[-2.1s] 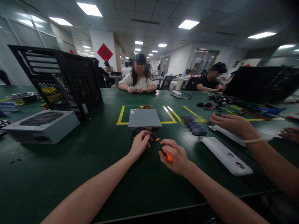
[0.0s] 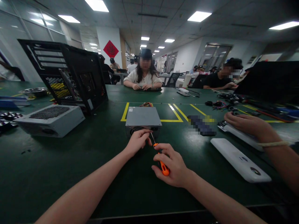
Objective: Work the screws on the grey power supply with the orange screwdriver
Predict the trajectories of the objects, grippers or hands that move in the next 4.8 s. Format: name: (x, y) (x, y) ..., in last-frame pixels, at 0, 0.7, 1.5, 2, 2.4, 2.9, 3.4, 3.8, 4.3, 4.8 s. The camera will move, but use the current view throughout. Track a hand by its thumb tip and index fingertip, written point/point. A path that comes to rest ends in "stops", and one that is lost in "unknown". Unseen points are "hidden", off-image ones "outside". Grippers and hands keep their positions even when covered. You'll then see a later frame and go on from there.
orange and black screwdriver: (160, 157) (161, 155) (165, 155) (165, 154) (166, 154) (177, 150) (196, 122) (186, 129) (182, 130) (183, 132)
left hand: (150, 133)/(153, 132) (147, 134)/(151, 131) (148, 133)/(151, 131) (147, 132)/(151, 131) (147, 132)/(150, 131) (151, 139)/(155, 137) (155, 145)/(160, 137) (155, 145)/(158, 139) stops
right hand: (155, 168)/(155, 161) (157, 164)/(159, 161) (163, 162)/(160, 162) (164, 161)/(160, 161) (166, 162)/(162, 162) (180, 151)/(174, 155) (210, 107)/(203, 119) (195, 118)/(192, 125) (189, 119)/(185, 128) (189, 119)/(185, 128)

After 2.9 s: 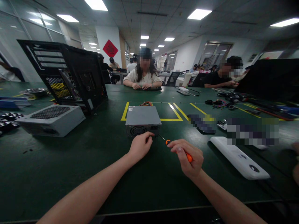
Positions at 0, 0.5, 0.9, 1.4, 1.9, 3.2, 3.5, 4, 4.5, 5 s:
orange and black screwdriver: (177, 149) (196, 121) (186, 128) (181, 129) (183, 131) (183, 137) (183, 138) (177, 141) (173, 150) (173, 146)
left hand: (151, 138)/(155, 136) (155, 144)/(160, 136) (155, 143)/(158, 138) (154, 142)/(156, 139) (155, 141)/(158, 139) (156, 142)/(159, 140) (156, 142)/(159, 141) (157, 144)/(155, 143) (154, 144)/(154, 145) (155, 141)/(154, 141)
right hand: (180, 149)/(174, 153) (209, 106)/(202, 117) (195, 117)/(191, 124) (188, 118)/(184, 126) (188, 118)/(185, 127) (190, 124)/(183, 136) (188, 125)/(181, 137) (178, 132)/(174, 145) (165, 147)/(165, 154) (169, 141)/(167, 147)

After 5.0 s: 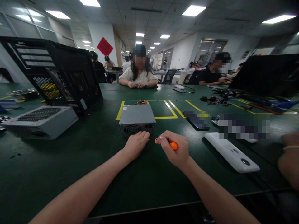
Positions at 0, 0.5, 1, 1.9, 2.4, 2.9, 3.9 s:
orange and black screwdriver: (165, 143) (168, 144) (164, 160) (165, 159) (164, 165) (178, 159) (175, 165)
left hand: (149, 140)/(148, 139) (150, 139)/(151, 138) (151, 133)/(153, 132) (151, 133)/(150, 132) (150, 130)/(148, 132) (147, 133)/(147, 131) (154, 138)/(154, 136)
right hand: (161, 139)/(159, 145) (164, 142)/(162, 148) (161, 167)/(161, 166) (162, 165)/(161, 165) (160, 172)/(159, 171) (174, 163)/(173, 166) (174, 172)/(170, 173)

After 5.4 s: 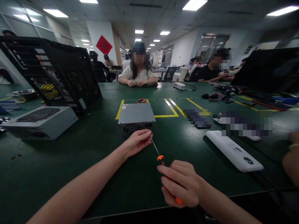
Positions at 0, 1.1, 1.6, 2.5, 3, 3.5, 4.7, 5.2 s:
orange and black screwdriver: (166, 172) (165, 157) (165, 154) (166, 152) (166, 148) (168, 145) (169, 138) (168, 137)
left hand: (152, 134)/(152, 134) (151, 133)/(156, 130) (151, 132)/(155, 128) (151, 132)/(155, 127) (152, 132)/(155, 128) (155, 135)/(157, 131) (153, 139)/(151, 126) (155, 142)/(157, 133)
right hand: (165, 184)/(163, 182) (161, 164)/(161, 164) (161, 160)/(160, 160) (161, 159)/(161, 160) (163, 154)/(163, 150) (166, 151)/(167, 144) (166, 141)/(166, 136) (165, 145)/(161, 142)

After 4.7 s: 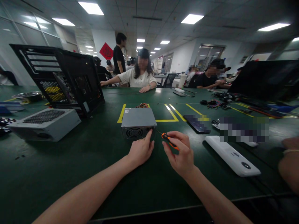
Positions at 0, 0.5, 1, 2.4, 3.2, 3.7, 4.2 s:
left hand: (154, 142)/(152, 130) (156, 145)/(158, 137) (156, 144)/(155, 134) (155, 145)/(155, 133) stops
right hand: (167, 145)/(167, 140) (166, 148)/(163, 145) (166, 148)/(163, 145) (166, 150)/(164, 148) (165, 151)/(162, 151) stops

